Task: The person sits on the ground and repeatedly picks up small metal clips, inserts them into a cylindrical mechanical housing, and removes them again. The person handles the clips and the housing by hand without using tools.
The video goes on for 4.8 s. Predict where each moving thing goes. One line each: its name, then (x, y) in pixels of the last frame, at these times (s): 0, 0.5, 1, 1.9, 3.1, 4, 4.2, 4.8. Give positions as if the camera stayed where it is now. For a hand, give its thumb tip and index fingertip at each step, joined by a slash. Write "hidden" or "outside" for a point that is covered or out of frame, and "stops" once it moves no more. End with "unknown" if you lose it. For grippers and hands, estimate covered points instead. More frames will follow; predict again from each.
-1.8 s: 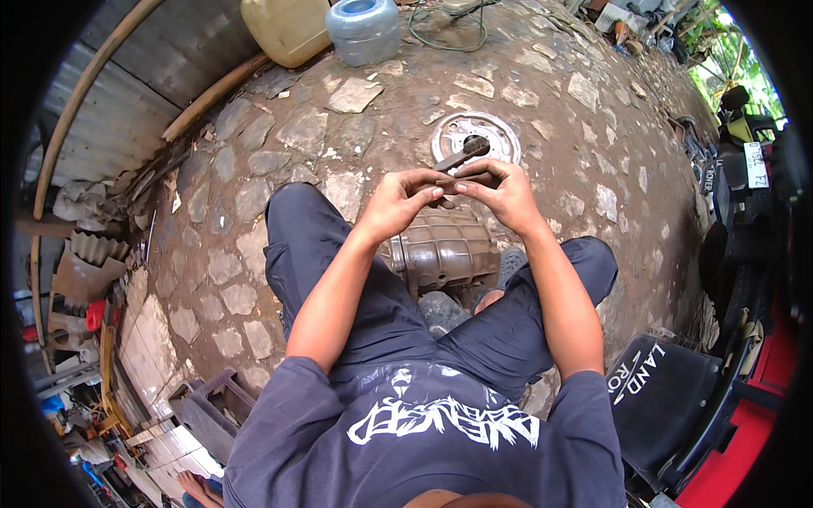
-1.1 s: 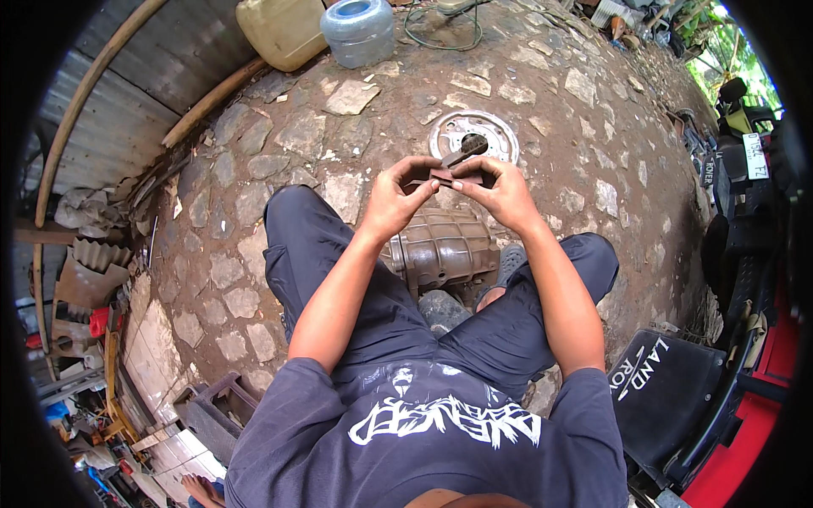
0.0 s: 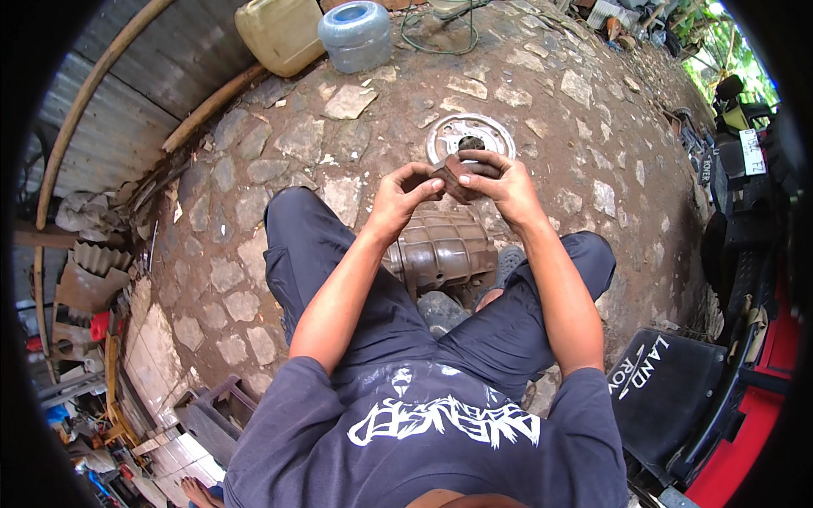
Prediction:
small folded piece of brown sandpaper: (455, 179) (453, 185) (453, 189) (439, 195) (444, 183) (455, 188) (461, 182) (450, 189)
left hand: (439, 184)/(438, 174) (441, 180)/(438, 171) (443, 182)/(444, 176) (433, 174)/(433, 174) (427, 167)/(426, 163) (450, 201)/(447, 191) (454, 200)/(448, 189) (446, 203)/(440, 187)
right hand: (463, 178)/(463, 155) (457, 175)/(458, 163) (455, 179)/(457, 168) (441, 198)/(444, 186) (448, 191)/(451, 179) (468, 175)/(464, 166) (467, 175)/(463, 164) (461, 177)/(459, 163)

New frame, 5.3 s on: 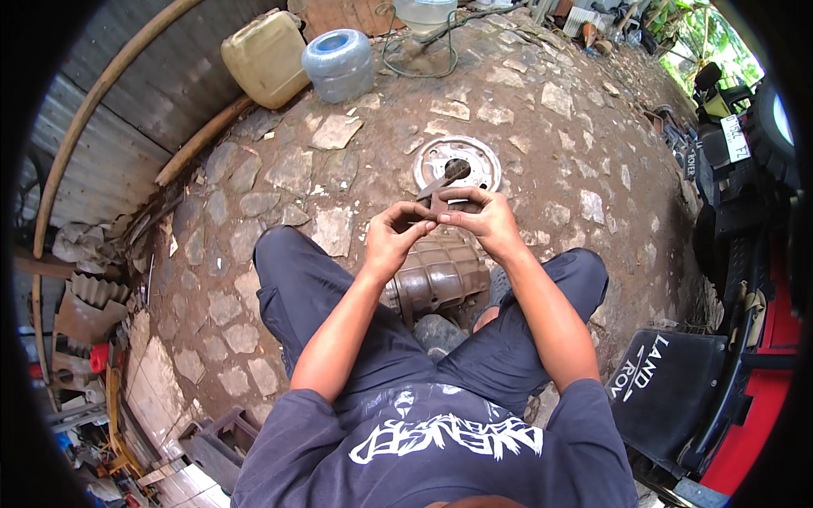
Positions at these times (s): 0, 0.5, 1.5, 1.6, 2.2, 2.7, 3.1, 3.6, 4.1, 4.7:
small folded piece of brown sandpaper: (438, 207) (432, 220) (463, 198) (465, 199) (458, 244) (460, 243) (461, 242) (456, 243) (450, 244) (445, 244)
left hand: (431, 227)/(429, 214) (428, 223)/(426, 213) (435, 221)/(432, 219) (418, 224)/(414, 224) (405, 247)/(399, 243) stops
right hand: (444, 215)/(443, 200) (440, 225)/(437, 205) (464, 193)/(457, 187) (466, 196)/(460, 192) (454, 252)/(451, 245) (456, 255)/(470, 244) (456, 254)/(471, 242) (449, 251)/(457, 242) (446, 249)/(451, 241) (443, 249)/(449, 241)

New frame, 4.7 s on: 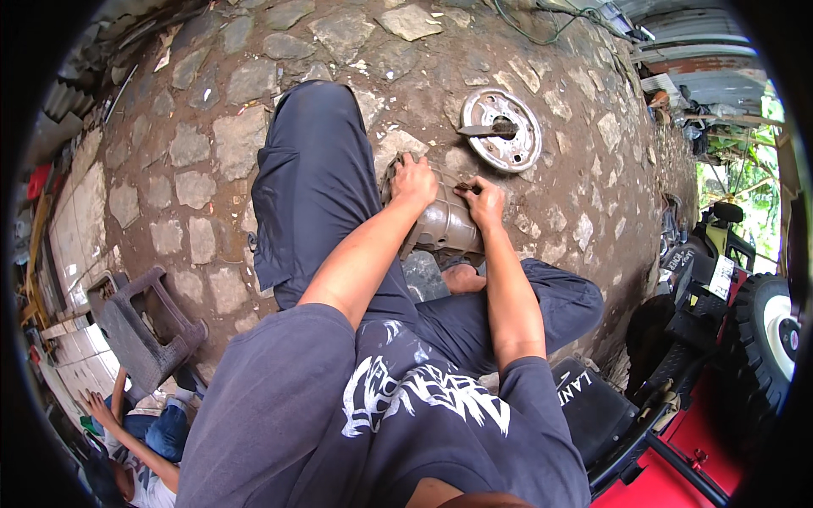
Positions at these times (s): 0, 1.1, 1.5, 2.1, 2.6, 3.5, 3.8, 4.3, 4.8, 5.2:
small folded piece of brown sandpaper: (464, 188) (474, 190) (470, 188) (512, 191) (527, 241) (446, 190) (452, 183) (472, 207) (471, 201) (468, 198)
left hand: (428, 170)/(424, 163) (428, 171)/(424, 164) (425, 174)/(422, 165) (440, 173)/(431, 161) (518, 246)/(529, 231) (442, 203)/(454, 191) (451, 198)/(456, 188) (472, 219)/(476, 211) (470, 215)/(472, 206) (465, 213)/(468, 204)
right hand: (460, 192)/(469, 187) (463, 193)/(471, 188) (457, 191)/(466, 186) (516, 190)/(517, 185) (527, 250)/(533, 243) (510, 211)/(497, 215) (516, 232)/(497, 222) (512, 229)/(491, 225) stops

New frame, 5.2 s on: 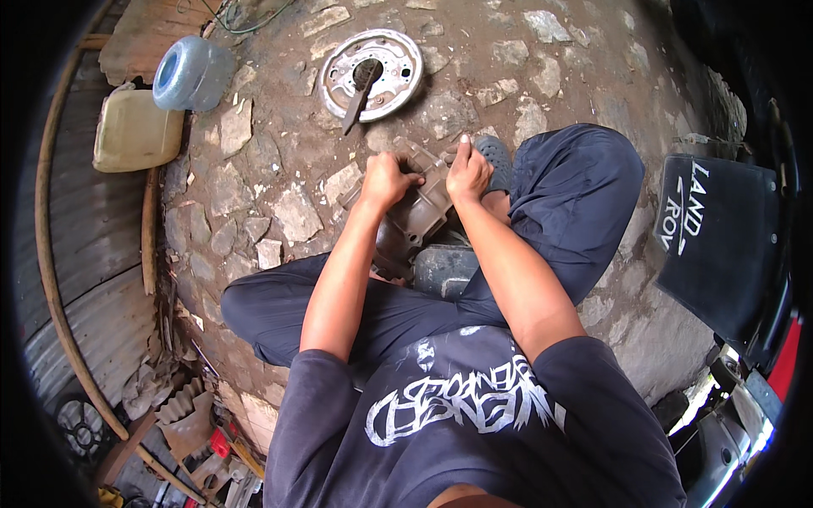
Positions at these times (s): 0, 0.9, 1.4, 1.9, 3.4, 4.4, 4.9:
small folded piece of brown sandpaper: (409, 169) (414, 166) (426, 170) (429, 171) (424, 173) (381, 175) (400, 157)
left hand: (422, 180)/(416, 170) (427, 179)/(420, 170) (434, 183)/(427, 174) (439, 176)/(432, 167) (428, 183)/(428, 178) (392, 178)/(383, 172) (407, 168)/(400, 160)

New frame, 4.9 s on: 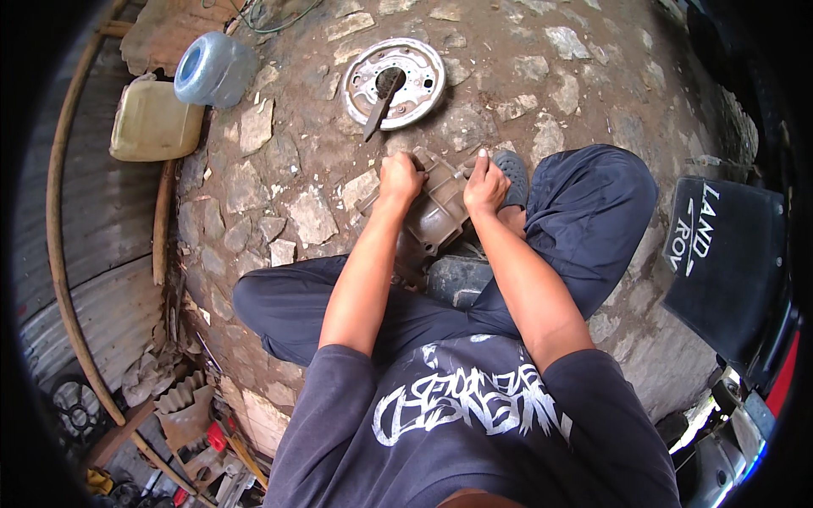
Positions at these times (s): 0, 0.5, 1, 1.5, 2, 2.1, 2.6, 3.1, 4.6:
small folded piece of brown sandpaper: (417, 165) (424, 161) (418, 157) (412, 156) (418, 154) (423, 149) (388, 177) (403, 174) (405, 182)
left hand: (423, 176)/(417, 167) (435, 167)/(431, 159) (415, 173)/(408, 162) (418, 170)/(413, 156) (430, 163)/(425, 148) (432, 158)/(426, 145) (396, 179)/(396, 172) (414, 179)/(407, 166) (399, 178)/(402, 173)
right hand: (482, 149)/(474, 162) (479, 151)/(471, 163) (479, 150)/(467, 163) (471, 144)/(467, 155) (474, 140)/(471, 152) (475, 138)/(474, 151) (443, 160)/(445, 147) (426, 175)/(429, 147) (411, 183)/(407, 175)

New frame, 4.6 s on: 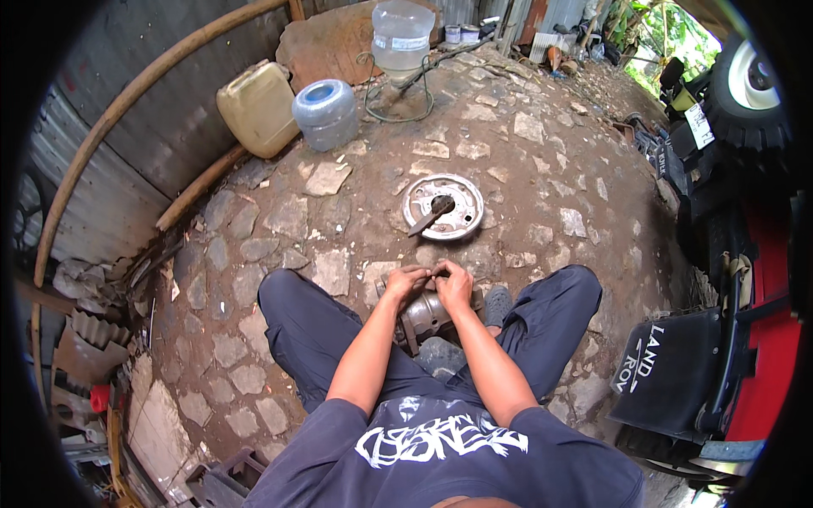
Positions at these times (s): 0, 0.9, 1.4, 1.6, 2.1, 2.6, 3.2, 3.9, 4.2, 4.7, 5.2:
small folded piece of brown sandpaper: (431, 274) (490, 255) (455, 262) (464, 279) (458, 272) (459, 274) (448, 262) (435, 276) (437, 281) (429, 278) (415, 281)
left hand: (427, 270)/(429, 269) (417, 266)/(412, 260) (428, 291)/(411, 285) (430, 294)/(414, 288) (430, 294)/(418, 288) (425, 297)/(417, 289) (409, 304)/(389, 296) (392, 296)/(389, 300) (391, 296)/(387, 301) (384, 295)/(387, 298) (386, 289)/(389, 295)
right hand: (436, 276)/(436, 269) (476, 252)/(481, 246) (449, 270)/(453, 260) (459, 283)/(463, 273) (454, 279)/(458, 267) (456, 284)/(457, 273) (445, 275)/(444, 265) (431, 285)/(433, 275) (434, 289)/(433, 281) (425, 286)/(426, 277) (411, 292)/(414, 281)

